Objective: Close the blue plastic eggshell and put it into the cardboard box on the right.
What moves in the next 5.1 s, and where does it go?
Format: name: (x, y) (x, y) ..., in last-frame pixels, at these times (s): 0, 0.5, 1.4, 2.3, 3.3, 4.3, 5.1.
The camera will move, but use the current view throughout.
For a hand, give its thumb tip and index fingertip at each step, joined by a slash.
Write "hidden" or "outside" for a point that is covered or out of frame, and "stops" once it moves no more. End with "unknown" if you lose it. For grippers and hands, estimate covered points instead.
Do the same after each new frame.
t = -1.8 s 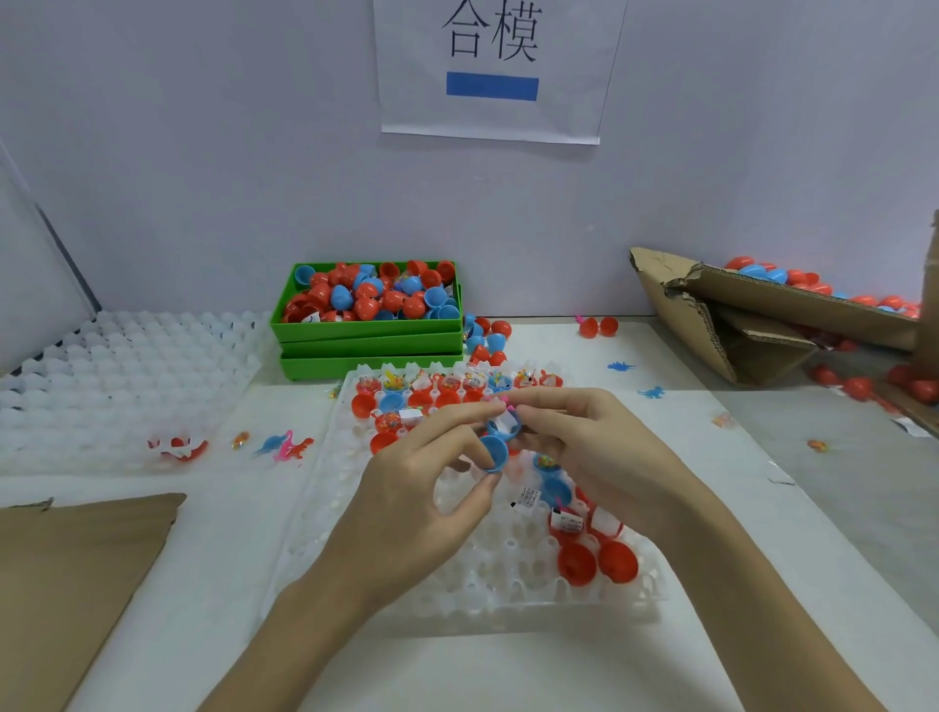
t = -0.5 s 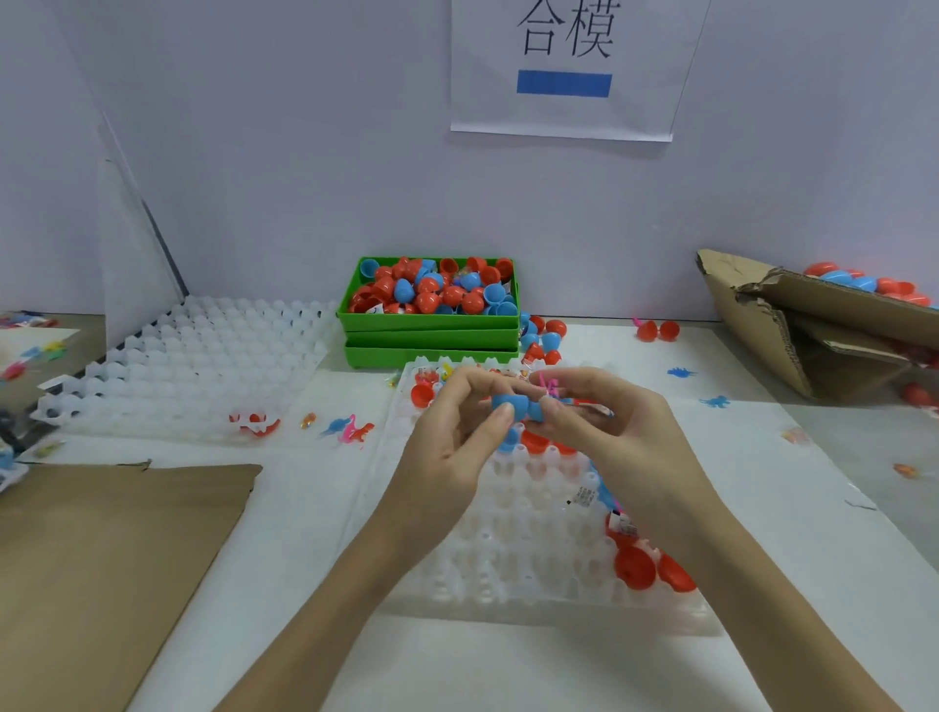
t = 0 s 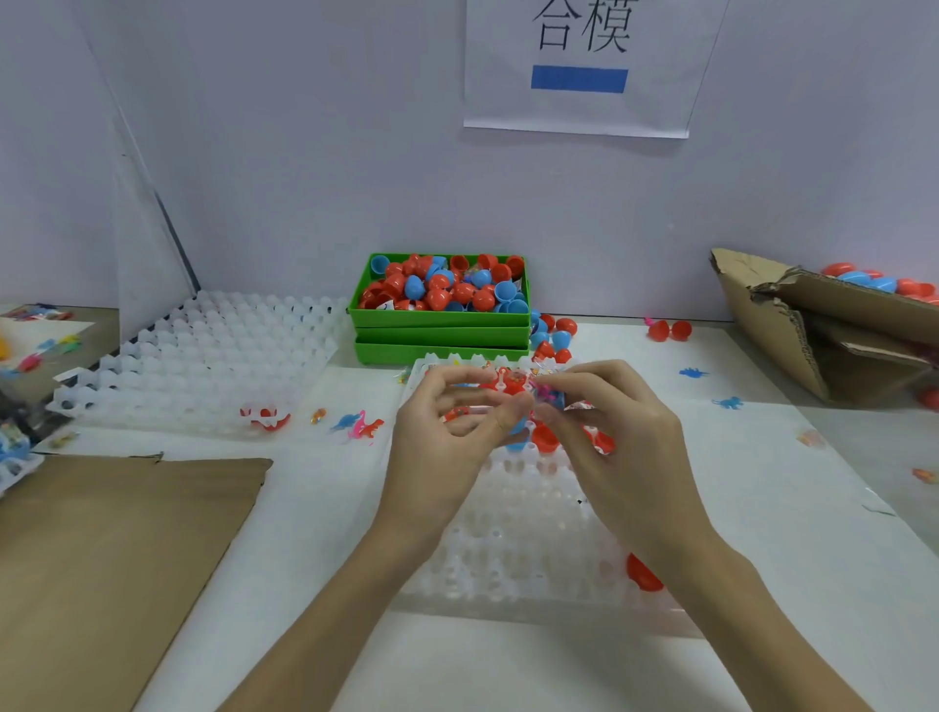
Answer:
blue plastic eggshell: (547, 396) (524, 393) (534, 399) (538, 395) (547, 410) (536, 402) (554, 414)
left hand: (527, 396)/(498, 374) (538, 408)/(525, 352) (527, 406)/(527, 369) (541, 409)/(526, 363) (559, 424)/(554, 361) (540, 410)/(548, 376) (541, 412)/(535, 389)
right hand: (544, 408)/(541, 376) (571, 419)/(543, 360) (544, 416)/(529, 375) (531, 417)/(548, 360) (550, 405)/(491, 365) (561, 369)/(501, 386) (520, 434)/(545, 386)

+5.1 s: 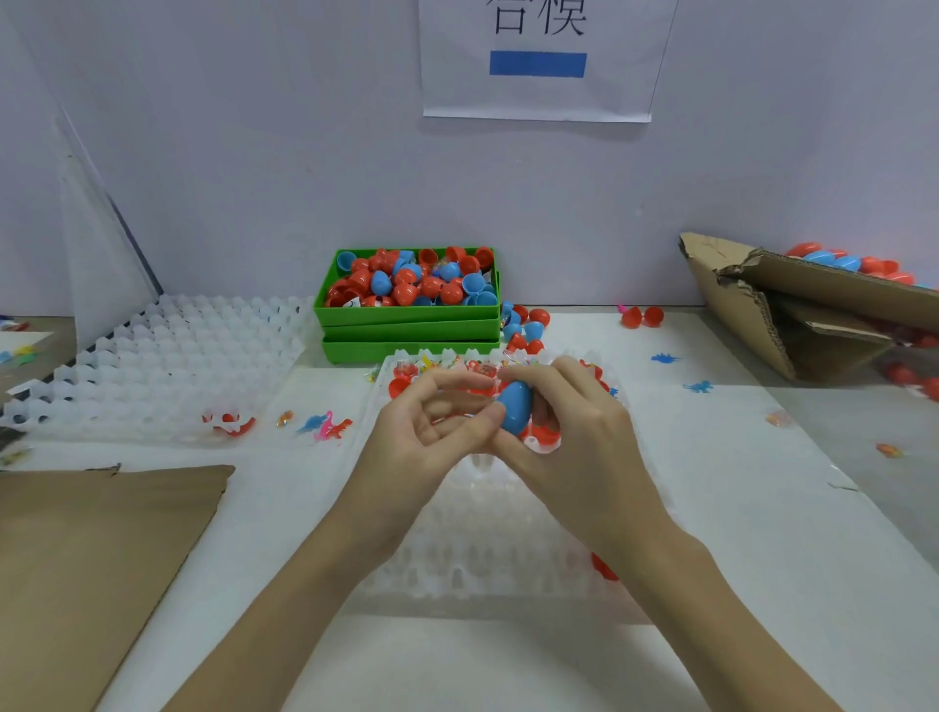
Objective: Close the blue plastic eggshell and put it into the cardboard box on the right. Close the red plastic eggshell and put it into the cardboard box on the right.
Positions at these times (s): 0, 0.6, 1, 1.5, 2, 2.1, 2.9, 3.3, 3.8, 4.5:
blue plastic eggshell: (514, 407) (504, 397) (741, 210) hidden hidden hidden hidden hidden hidden hidden
red plastic eggshell: (603, 567) (603, 567) (603, 567) (603, 567) (610, 535) (599, 524) (520, 419) (504, 406) (513, 407) (497, 394)
left hand: (499, 406)/(495, 382) (463, 389)/(487, 393) (457, 385)/(494, 433) (577, 516)/(583, 509) (619, 569)/(590, 553) (607, 555)/(581, 544) (512, 446)/(511, 435) (499, 419)/(489, 382) (502, 420)/(499, 373) (485, 394)/(481, 356)
right hand: (481, 428)/(505, 379) (483, 416)/(491, 361) (738, 212)/(710, 217) (645, 351)/(612, 347) (607, 381)/(571, 384) (608, 383)/(572, 386) (538, 399)/(528, 380) (529, 398)/(510, 385) (502, 436)/(506, 380) (498, 415)/(499, 374)

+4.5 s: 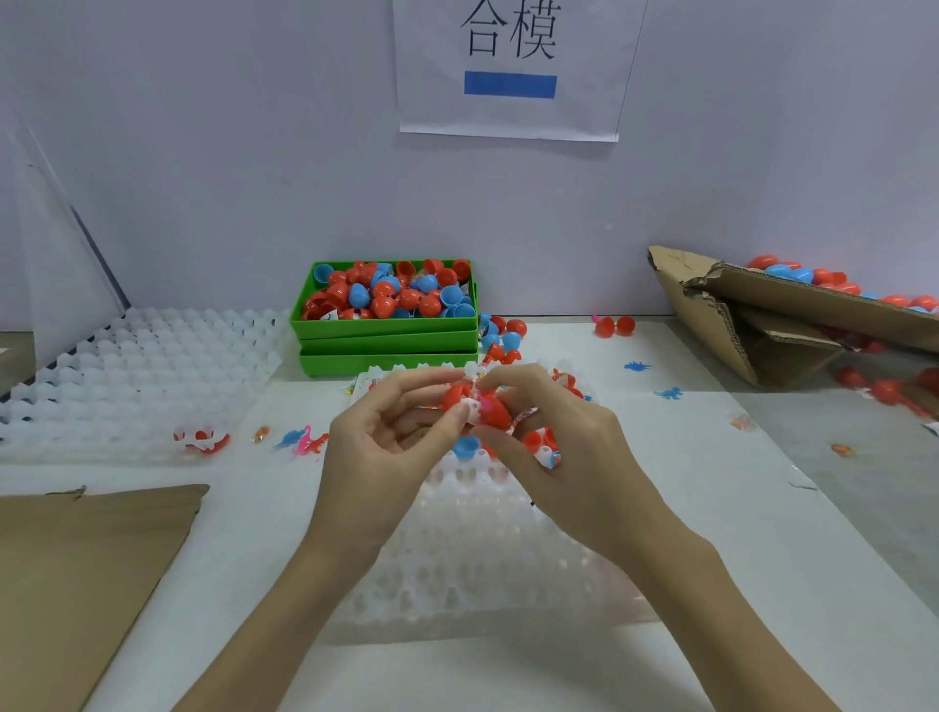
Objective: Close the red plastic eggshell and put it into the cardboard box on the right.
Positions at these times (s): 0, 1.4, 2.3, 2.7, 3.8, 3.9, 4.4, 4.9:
red plastic eggshell: (477, 407) (474, 401) (489, 414) (467, 423) (493, 423) (487, 427) (484, 410) (471, 413)
left hand: (465, 406)/(461, 369) (471, 415)/(462, 371) (478, 413)/(477, 398) (491, 439)/(487, 379) (473, 413)/(487, 388) (472, 415)/(478, 392) (469, 410)/(468, 379) (459, 401)/(488, 407)
right hand: (478, 426)/(479, 386) (488, 417)/(481, 369) (475, 426)/(479, 381) (475, 437)/(427, 403) (455, 442)/(474, 403) (458, 446)/(468, 396) (470, 428)/(486, 376) (455, 432)/(481, 364)

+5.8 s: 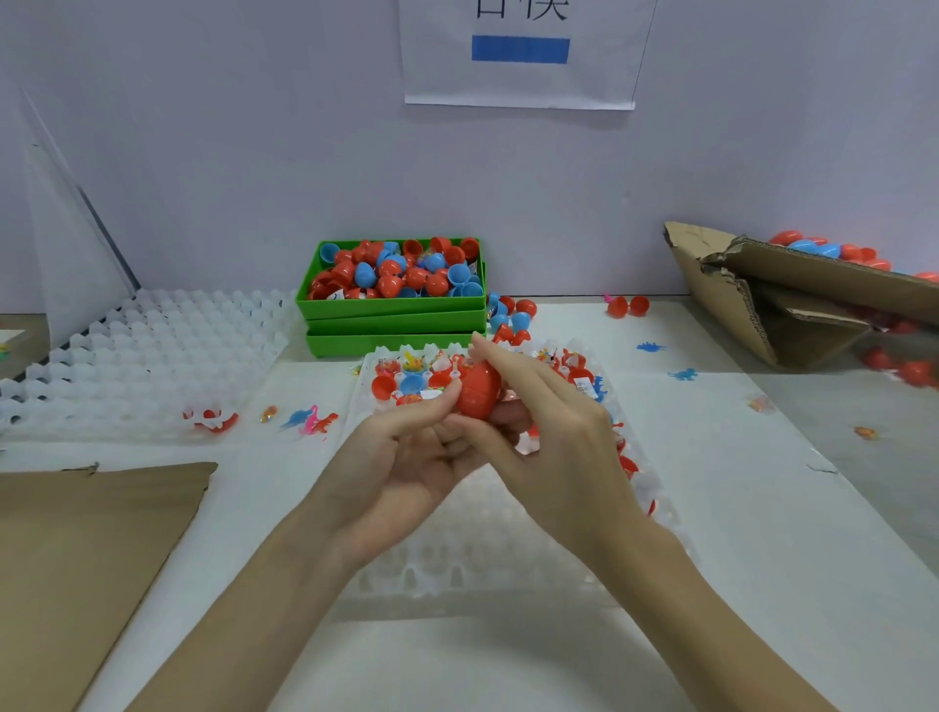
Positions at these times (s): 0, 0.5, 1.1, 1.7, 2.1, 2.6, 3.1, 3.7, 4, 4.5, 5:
left hand: (469, 388)/(508, 398) (475, 377)/(516, 396) (472, 379)/(484, 393) (464, 378)/(481, 389) (465, 382)/(479, 395) (471, 391)/(458, 361) (474, 387)/(459, 354) (471, 380)/(467, 362) (469, 374)/(480, 377) (491, 393)/(480, 373) (491, 396)/(475, 376)
right hand: (460, 410)/(482, 339) (478, 410)/(477, 368) (470, 410)/(476, 351) (464, 423)/(476, 351) (475, 405)/(474, 353) (496, 384)/(494, 359) (492, 386)/(490, 351) (455, 416)/(486, 345) (457, 418)/(486, 360) (468, 408)/(497, 357) (471, 413)/(495, 360)

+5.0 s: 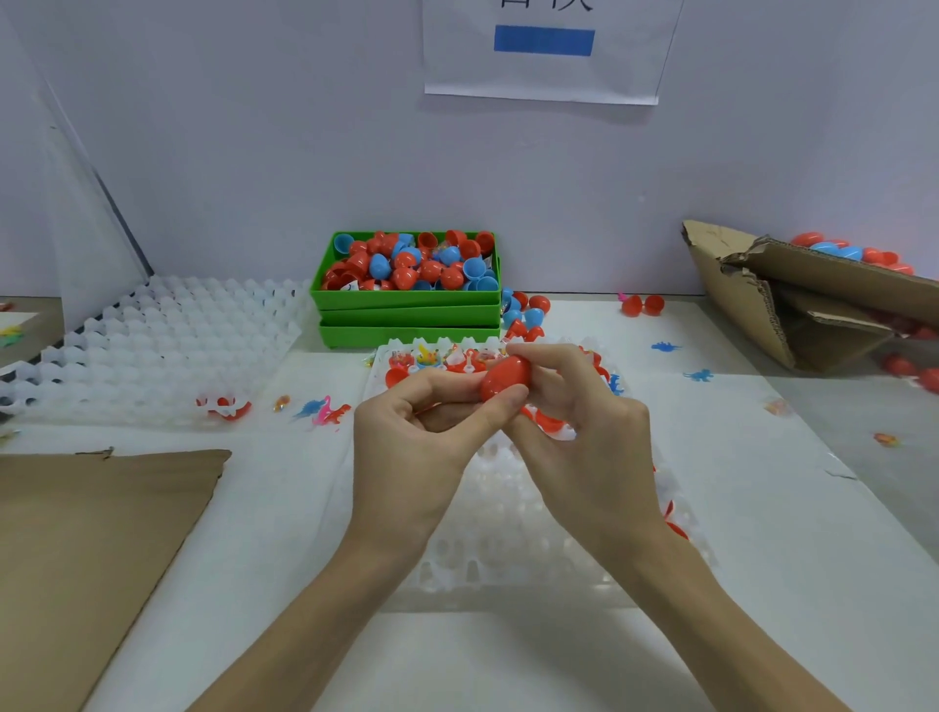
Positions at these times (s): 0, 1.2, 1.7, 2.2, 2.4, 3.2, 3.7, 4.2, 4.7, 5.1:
left hand: (514, 391)/(496, 370) (479, 358)/(506, 362) (477, 355)/(509, 368) (481, 368)/(502, 373) (495, 378)/(512, 380) (506, 380)/(485, 376) (513, 410)/(503, 345) (520, 408)/(517, 362) (524, 411)/(518, 367) (500, 394)/(516, 349)
right hand: (490, 408)/(516, 355) (521, 382)/(516, 339) (523, 379)/(517, 344) (486, 407)/(502, 342) (490, 406)/(518, 350) (485, 413)/(492, 343) (511, 392)/(454, 368) (509, 395)/(452, 376) (523, 377)/(459, 392) (505, 381)/(466, 364)

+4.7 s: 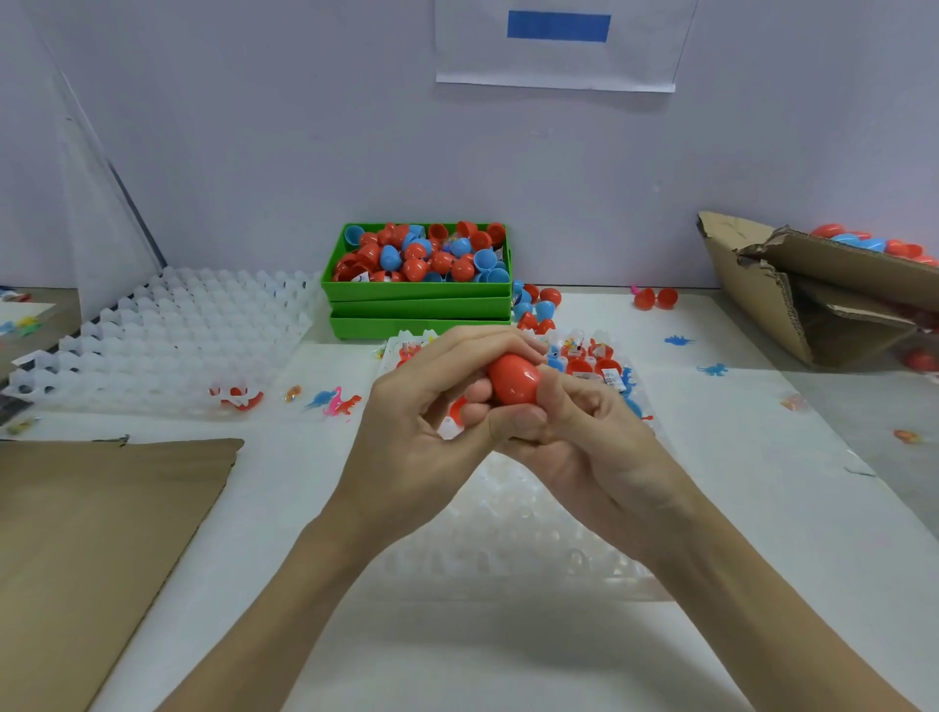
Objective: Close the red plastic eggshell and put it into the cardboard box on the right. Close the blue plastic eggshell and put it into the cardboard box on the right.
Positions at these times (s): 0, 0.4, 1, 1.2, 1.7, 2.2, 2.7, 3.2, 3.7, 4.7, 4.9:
red plastic eggshell: (514, 379) (506, 372) (526, 398) (527, 397) (512, 381) (509, 384) (483, 233) hidden hidden hidden hidden
blue plastic eggshell: hidden hidden hidden hidden hidden hidden (493, 400) (493, 400) (495, 403) (490, 363) (496, 364)
left hand: (536, 401)/(531, 358) (513, 384)/(528, 340) (505, 387)/(514, 384) (512, 387)/(519, 386) (490, 361)/(520, 365) (487, 361)/(510, 367) (394, 333)/(432, 360) (483, 403)/(490, 397) (504, 429)/(489, 424) (488, 368)/(481, 326) (493, 371)/(489, 331)
right hand: (537, 367)/(471, 382) (518, 371)/(478, 354) (498, 409)/(539, 391) (501, 409)/(542, 393) (485, 402)/(520, 347) (489, 404)/(509, 362) (473, 239)/(500, 235) (591, 336)/(572, 340) (562, 374)/(544, 382) (504, 384)/(484, 339) (499, 381)/(506, 347)

